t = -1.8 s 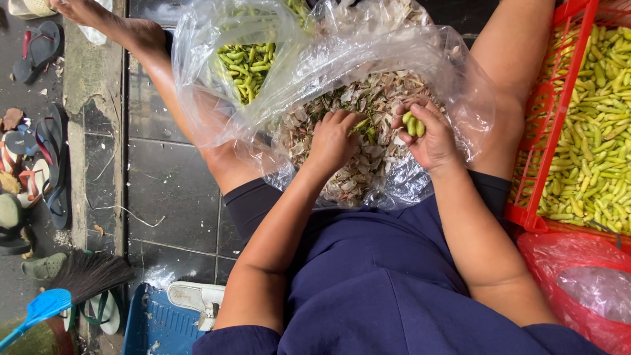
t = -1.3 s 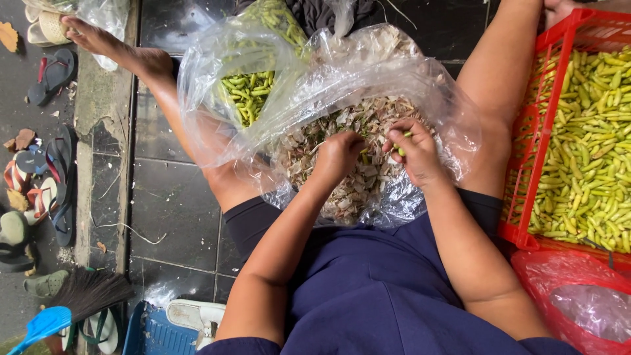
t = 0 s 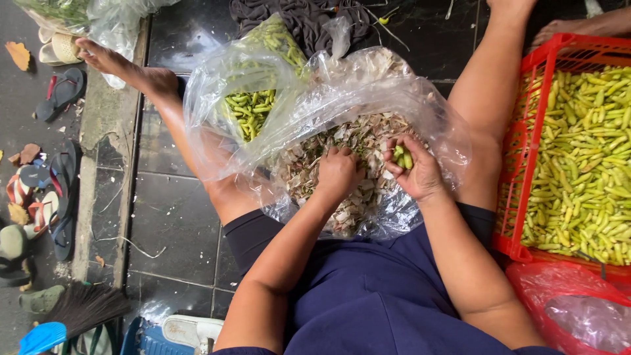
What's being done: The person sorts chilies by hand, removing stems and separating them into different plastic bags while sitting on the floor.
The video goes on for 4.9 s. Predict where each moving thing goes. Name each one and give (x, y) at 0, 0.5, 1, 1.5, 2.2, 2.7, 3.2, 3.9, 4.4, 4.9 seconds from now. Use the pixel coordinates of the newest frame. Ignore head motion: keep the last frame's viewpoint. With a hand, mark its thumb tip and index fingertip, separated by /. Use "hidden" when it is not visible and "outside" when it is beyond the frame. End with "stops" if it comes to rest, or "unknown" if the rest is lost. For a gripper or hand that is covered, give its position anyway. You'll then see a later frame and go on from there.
handful of green chilies: (402, 157) (394, 152) (394, 155) (388, 157) (399, 165) (397, 158) (397, 162) (390, 165) (413, 157) (397, 167)
left hand: (362, 169)/(357, 164) (360, 156)/(358, 153) (368, 173)/(357, 162) (370, 165)/(366, 161) (360, 159)/(362, 160) (355, 167)/(353, 164) (362, 172)/(357, 164) (370, 171)/(372, 172) (369, 167)/(369, 170) (362, 157)/(358, 154)
right hand: (405, 138)/(399, 141) (378, 152)/(380, 144) (379, 158)/(378, 152) (371, 163)/(370, 153) (393, 164)/(382, 155) (380, 156)/(378, 151) (381, 162)/(380, 147) (374, 163)/(372, 161) (411, 137)/(403, 143) (388, 151)/(386, 149)

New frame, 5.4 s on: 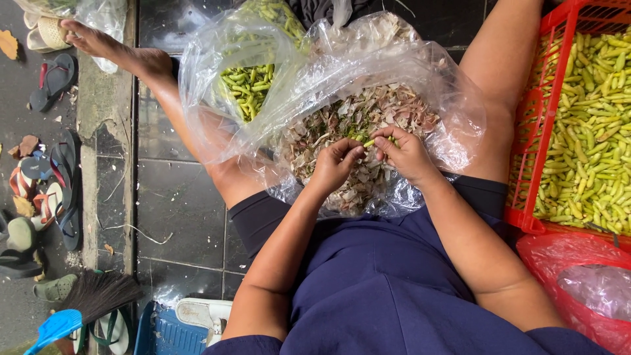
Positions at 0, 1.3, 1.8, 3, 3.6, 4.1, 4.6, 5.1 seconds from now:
handful of green chilies: (390, 143) (396, 144) (389, 146) (393, 169) (394, 153) (386, 155) (382, 170) (397, 159)
left hand: (364, 149)/(366, 151) (371, 155)/(369, 152) (359, 146)/(358, 146) (368, 165)/(367, 164) (345, 166)/(338, 160) (363, 166)/(364, 164) (368, 178)/(366, 180) (352, 168)/(347, 165)
right hand: (376, 139)/(372, 136) (380, 142)/(378, 139) (384, 133)/(385, 132) (386, 149)/(382, 150) (376, 153)/(374, 147) (366, 156)/(372, 150) (372, 149)/(375, 161) (387, 137)/(388, 143)

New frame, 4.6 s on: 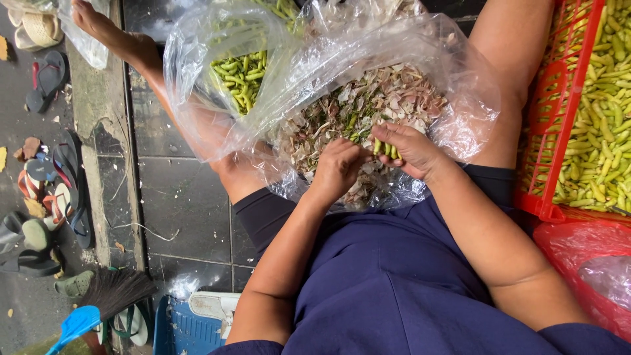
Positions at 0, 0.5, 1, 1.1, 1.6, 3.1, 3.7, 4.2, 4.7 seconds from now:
handful of green chilies: (385, 149) (401, 136) (392, 134) (387, 129) (385, 134) (389, 131) (397, 136) (402, 132) (393, 137)
left hand: (370, 158)/(369, 161) (353, 148)/(349, 145) (356, 126)/(348, 123) (363, 131)/(354, 128) (351, 120)/(352, 124) (351, 115)/(353, 119) (340, 128)/(340, 132) (357, 149)/(349, 138) (351, 131)/(347, 132)
right hand: (373, 127)/(377, 139) (389, 112)/(390, 119) (377, 126)/(376, 121) (370, 129)/(370, 122) (364, 140)/(365, 126) (368, 137)/(372, 125) (389, 113)/(390, 123) (394, 116)/(404, 121) (383, 123)/(385, 116)

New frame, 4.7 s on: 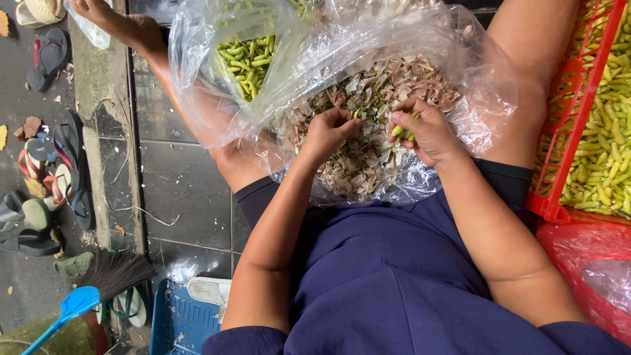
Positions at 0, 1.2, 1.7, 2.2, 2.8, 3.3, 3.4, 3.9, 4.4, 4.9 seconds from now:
handful of green chilies: (403, 131) (385, 136) (401, 133) (619, 102) hidden hidden hidden hidden hidden hidden
clear plastic bag of peels and stems: (380, 108) (380, 108) (380, 108) (380, 108) (380, 108) (382, 112) (384, 106) (393, 118) (401, 107) (395, 104)
left hand: (360, 124)/(355, 124) (370, 134)/(368, 131) (350, 133)/(346, 113) (356, 91)/(355, 100) (379, 134)/(391, 110) (365, 173)/(373, 162) (365, 177)/(371, 165) (360, 111)/(365, 95) (340, 167)/(347, 145) (366, 195)/(351, 196)
right hand: (394, 116)/(396, 110) (372, 135)/(377, 126) (383, 137)/(387, 134) (597, 84)/(611, 89) (613, 85)/(607, 77) (380, 108)/(393, 70) (371, 127)/(381, 92) (419, 99)/(413, 69) (393, 165)/(385, 161) (365, 110)/(357, 72)

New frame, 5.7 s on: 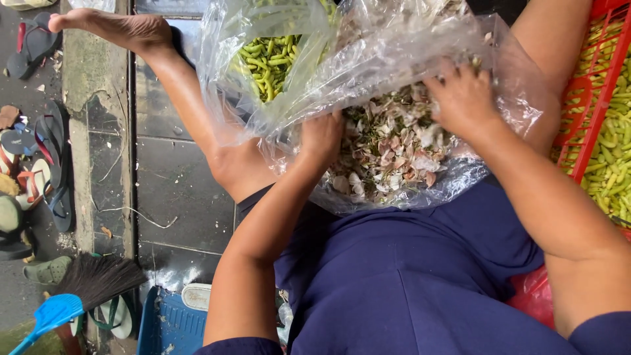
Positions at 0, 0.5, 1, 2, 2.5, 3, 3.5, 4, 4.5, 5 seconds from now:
clear plastic bag of peels and stems: (394, 116) (401, 111) (406, 114) (405, 113) (400, 103) (414, 100) (415, 103) (413, 104) (429, 104) (429, 104)
single green chili: hidden hidden hidden hidden hidden hidden hidden (402, 103) (403, 114) (394, 130)
left hand: (323, 129)/(334, 107) (343, 136)/(355, 112) (368, 167)/(376, 120) (357, 190)/(351, 163) (356, 178)/(349, 167) (353, 106)/(361, 86) (355, 200)/(366, 191) (362, 209)/(367, 208) (406, 122)/(398, 100) (387, 123)/(386, 125)
right hand: (434, 118)/(420, 70) (416, 74)/(414, 47) (402, 144)/(397, 93) (405, 134)/(401, 109) (431, 98)/(436, 54) (379, 173)/(370, 169) (396, 117)/(385, 98) (395, 92)/(398, 68) (400, 103)/(414, 80) (403, 135)/(401, 128)

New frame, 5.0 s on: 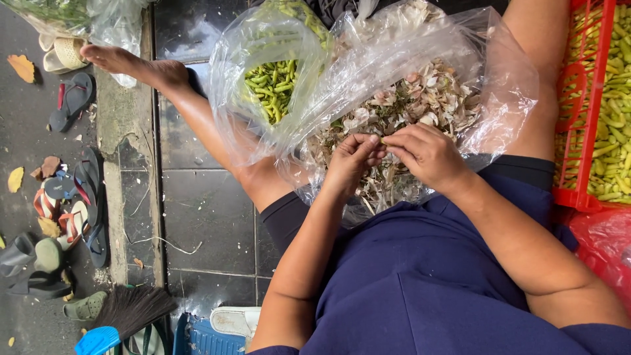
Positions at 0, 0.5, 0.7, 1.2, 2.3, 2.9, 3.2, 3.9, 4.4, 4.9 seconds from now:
clear plastic bag of peels and stems: (399, 113) (399, 113) (399, 113) (399, 113) (389, 112) (386, 118) (382, 116) (371, 128) (375, 130) (380, 123)
single green chili: (383, 144) (398, 152) (403, 148) hidden hidden hidden hidden hidden hidden hidden
left hand: (376, 138)/(375, 140) (389, 154)/(392, 160) (389, 154)/(389, 161) (345, 142)/(366, 121) (368, 189)/(347, 148) (353, 227)/(342, 206) (350, 234)/(330, 203) (402, 206)/(400, 204) (406, 217)/(405, 217) (402, 210)/(395, 211)
right hand: (391, 147)/(388, 141) (405, 145)/(399, 143) (408, 146)/(404, 144) (607, 91)/(610, 79) (383, 149)/(350, 134) (378, 139)/(368, 125) (359, 166)/(339, 159) (413, 130)/(382, 110) (396, 142)/(380, 99) (385, 189)/(363, 167)

